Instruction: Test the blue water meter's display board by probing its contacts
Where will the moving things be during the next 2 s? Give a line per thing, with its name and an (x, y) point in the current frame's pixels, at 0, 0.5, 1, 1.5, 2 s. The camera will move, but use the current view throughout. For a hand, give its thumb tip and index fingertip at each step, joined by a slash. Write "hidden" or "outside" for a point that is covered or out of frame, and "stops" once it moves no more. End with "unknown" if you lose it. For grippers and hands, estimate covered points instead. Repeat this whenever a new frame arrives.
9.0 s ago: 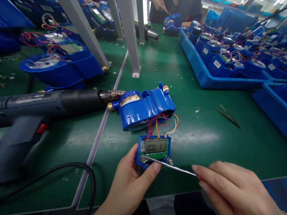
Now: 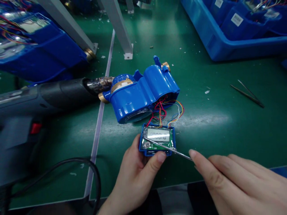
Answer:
thin screwdriver with orange and black handle: hidden (181, 166) (181, 171) (183, 177) (174, 175)
left hand: (162, 152)/(161, 138) (159, 151)/(157, 140) (156, 150)/(152, 136) (157, 156)/(155, 139) (155, 150)/(153, 136)

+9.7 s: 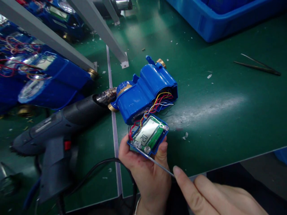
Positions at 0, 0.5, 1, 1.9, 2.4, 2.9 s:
left hand: (166, 141)/(133, 133) (166, 148)/(133, 136) (166, 145)/(136, 132) (163, 142)/(132, 135) (164, 143)/(133, 136) (163, 141)/(134, 132)

